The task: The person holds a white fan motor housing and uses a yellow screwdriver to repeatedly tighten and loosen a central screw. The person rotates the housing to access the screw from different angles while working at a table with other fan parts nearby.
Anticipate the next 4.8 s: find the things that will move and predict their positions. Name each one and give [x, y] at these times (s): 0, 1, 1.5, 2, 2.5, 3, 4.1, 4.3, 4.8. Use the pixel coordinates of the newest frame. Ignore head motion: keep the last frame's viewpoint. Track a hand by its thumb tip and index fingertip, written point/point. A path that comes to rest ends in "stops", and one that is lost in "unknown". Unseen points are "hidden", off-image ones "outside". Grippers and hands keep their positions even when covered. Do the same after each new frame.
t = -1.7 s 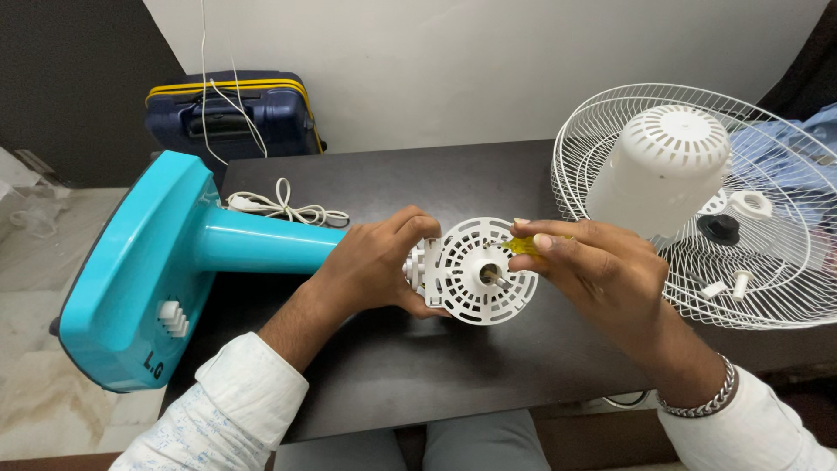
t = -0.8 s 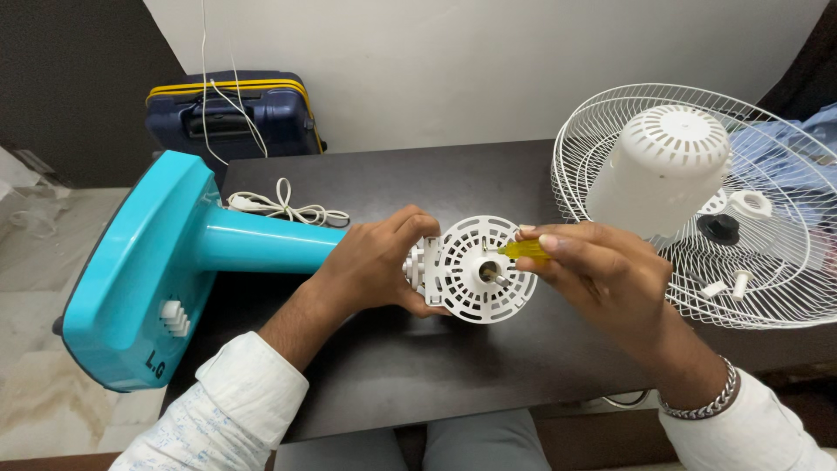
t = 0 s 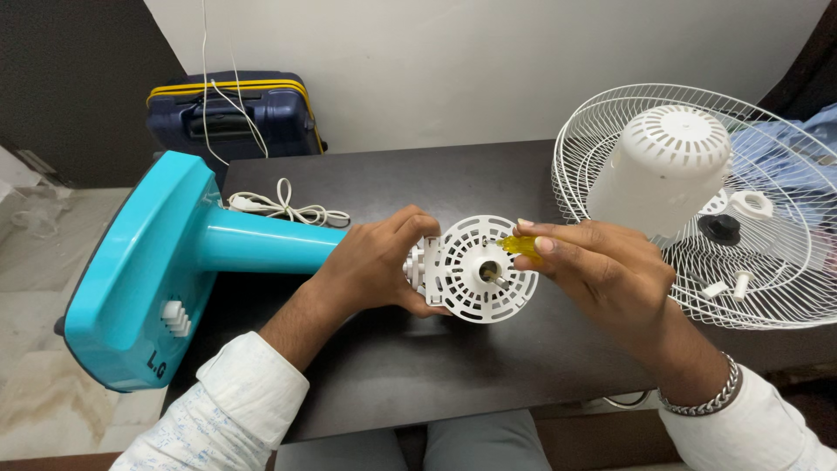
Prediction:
white round perforated motor housing: [485, 268] [484, 269] [485, 268] [485, 266] [473, 221] [472, 230] [473, 247] stops
teal fan base and stand: [182, 260] [182, 261] [183, 261] [184, 262] [195, 262] [190, 255] [187, 242] stops
yellow screwdriver: [521, 245] [521, 244] [533, 248] [555, 215] hidden hidden hidden hidden hidden
left hand: [449, 310]/[433, 234] [449, 311]/[432, 234] [449, 312]/[433, 234] [449, 307]/[431, 232] [444, 270]/[420, 198] [463, 296]/[457, 166] [463, 308]/[454, 187] [460, 304]/[453, 188] [464, 307]/[461, 202]
right hand: [519, 268]/[537, 236] [524, 264]/[538, 230] [534, 271]/[550, 232] [524, 230]/[523, 193] [471, 291]/[493, 195] [466, 277]/[475, 223] [472, 265]/[491, 210] stops

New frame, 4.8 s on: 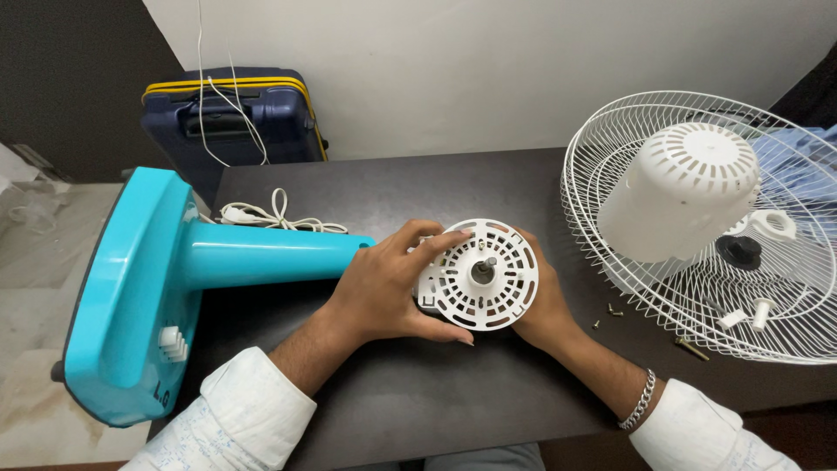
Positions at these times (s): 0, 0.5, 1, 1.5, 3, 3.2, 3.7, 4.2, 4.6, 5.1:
teal fan base and stand: [173, 275] [170, 275] [167, 276] [165, 276] [153, 278] stops
yellow screwdriver: hidden hidden hidden hidden [514, 243] [512, 240] [503, 241] [499, 243] [499, 235] [495, 233]
left hand: [467, 345]/[464, 233] [472, 332]/[472, 228] [478, 333]/[465, 221] [473, 337]/[472, 229] [467, 338]/[462, 234] [469, 338]/[461, 237] [470, 338]/[457, 238] [469, 335]/[448, 223] [469, 337]/[451, 220] [468, 334]/[459, 231]
right hand: [478, 285]/[499, 232] [477, 285]/[487, 245] [476, 284]/[492, 237] [472, 288]/[491, 236] [498, 258]/[490, 232] [498, 257]/[490, 232] [485, 258]/[479, 234] [487, 260]/[478, 234] [481, 252]/[477, 229] [478, 249]/[478, 226]

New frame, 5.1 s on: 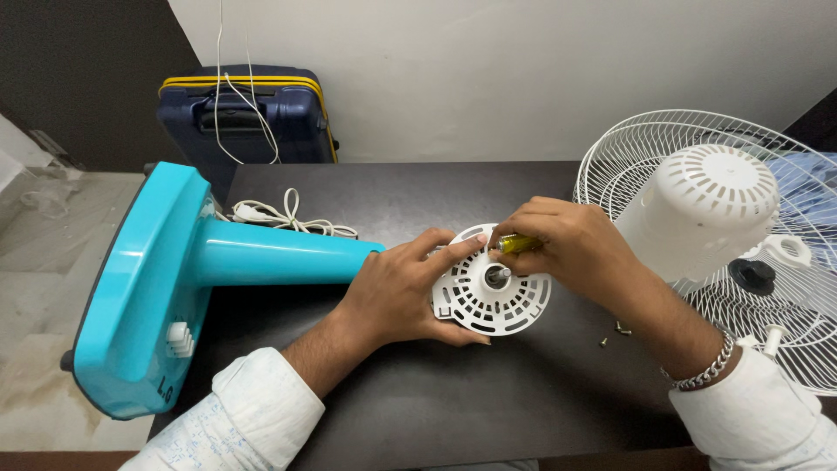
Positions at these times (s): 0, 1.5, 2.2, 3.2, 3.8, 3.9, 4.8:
yellow screwdriver: [517, 243] [532, 320] [511, 329] [625, 327] [578, 316] [576, 314] [532, 282]
right hand: [498, 258]/[500, 236] [515, 327]/[510, 300] [503, 327]/[499, 300] [616, 299]/[600, 292] [546, 292]/[555, 297] [542, 291]/[555, 297] [484, 294]/[511, 252]

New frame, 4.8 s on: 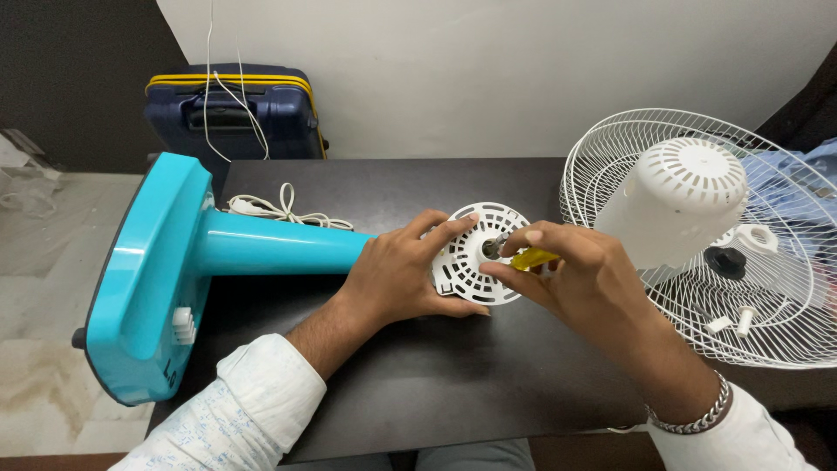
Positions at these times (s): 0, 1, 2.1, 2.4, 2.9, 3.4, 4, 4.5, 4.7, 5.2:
yellow screwdriver: [531, 258] [523, 263] [527, 277] [522, 282] [511, 281] [507, 287] [531, 278] [539, 270] [532, 269] [527, 278]
right hand: [486, 270]/[511, 230] [503, 283]/[502, 258] [522, 289]/[528, 251] [518, 302]/[529, 267] [520, 302]/[512, 286] [512, 314]/[513, 292] [519, 289]/[545, 261] [516, 272]/[545, 229] [531, 286]/[543, 247] [496, 285]/[525, 252]

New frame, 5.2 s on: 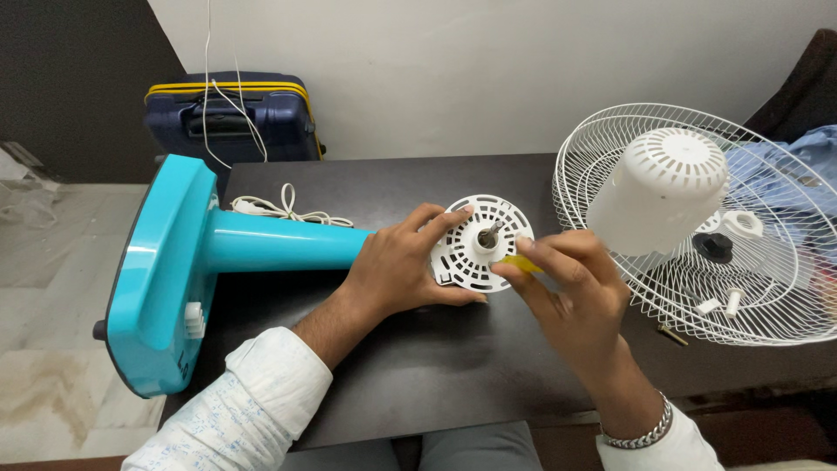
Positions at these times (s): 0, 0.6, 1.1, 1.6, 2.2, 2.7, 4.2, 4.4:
white round perforated motor housing: [484, 243] [484, 242] [485, 243] [483, 243] [485, 243] [483, 241] [495, 265] [499, 274]
yellow screwdriver: [521, 263] [525, 264] [509, 265] [531, 259] [512, 259] [517, 260] [599, 316] [595, 314]
left hand: [479, 301]/[467, 211] [479, 301]/[467, 209] [480, 300]/[466, 210] [480, 302]/[466, 213] [480, 300]/[468, 212] [480, 301]/[466, 212] [459, 304]/[458, 225] [458, 310]/[463, 237]
right hand: [492, 271]/[518, 238] [529, 270]/[529, 236] [516, 278]/[517, 258] [534, 267]/[543, 220] [513, 265]/[508, 233] [513, 274]/[512, 246] [601, 329]/[600, 307] [595, 330]/[598, 306]

